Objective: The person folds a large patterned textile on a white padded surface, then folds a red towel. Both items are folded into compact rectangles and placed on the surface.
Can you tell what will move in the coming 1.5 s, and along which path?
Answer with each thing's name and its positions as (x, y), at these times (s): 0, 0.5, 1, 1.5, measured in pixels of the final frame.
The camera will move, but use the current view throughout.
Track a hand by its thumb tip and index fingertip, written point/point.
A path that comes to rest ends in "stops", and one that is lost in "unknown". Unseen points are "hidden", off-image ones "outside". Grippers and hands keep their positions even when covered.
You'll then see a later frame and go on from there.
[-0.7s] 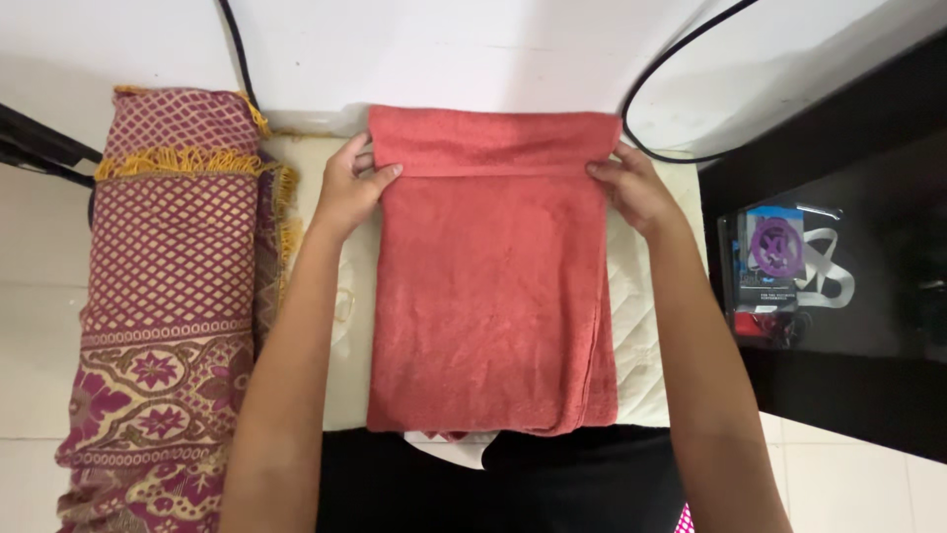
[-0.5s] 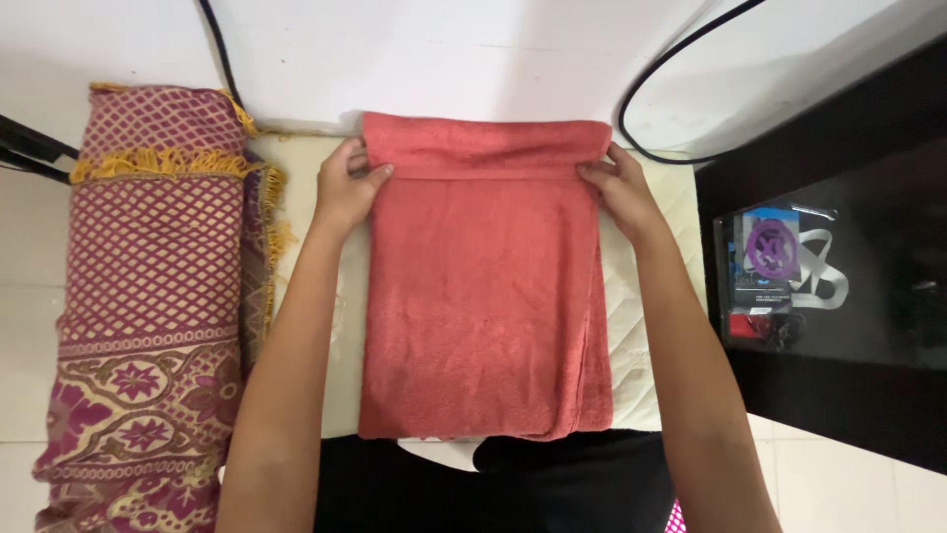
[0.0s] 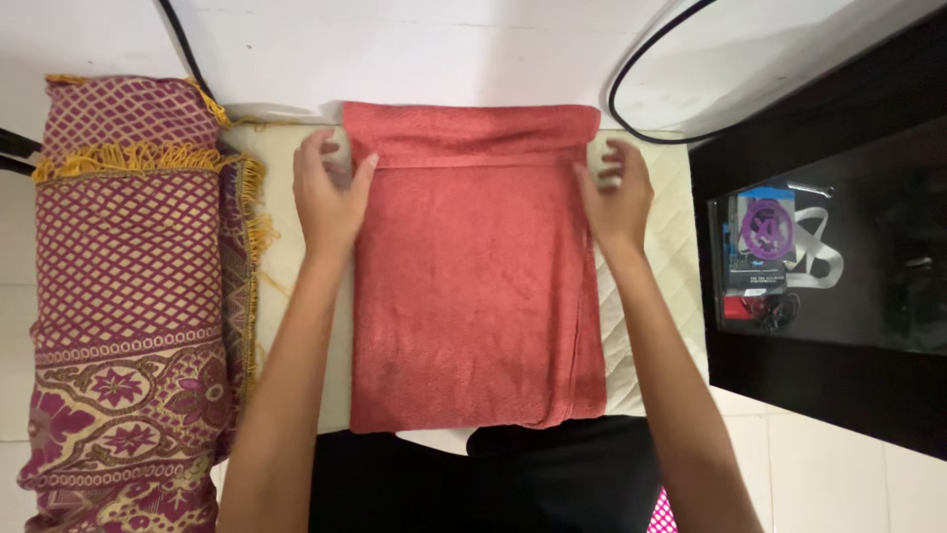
red towel: (475, 269) (462, 275) (464, 271) (459, 284)
left hand: (373, 159)/(333, 131) (407, 412)/(406, 400) (485, 444)/(485, 437) (479, 437)/(479, 429)
right hand: (579, 165)/(607, 144) (567, 409)/(575, 406) (548, 418)/(545, 415) (586, 424)/(582, 412)

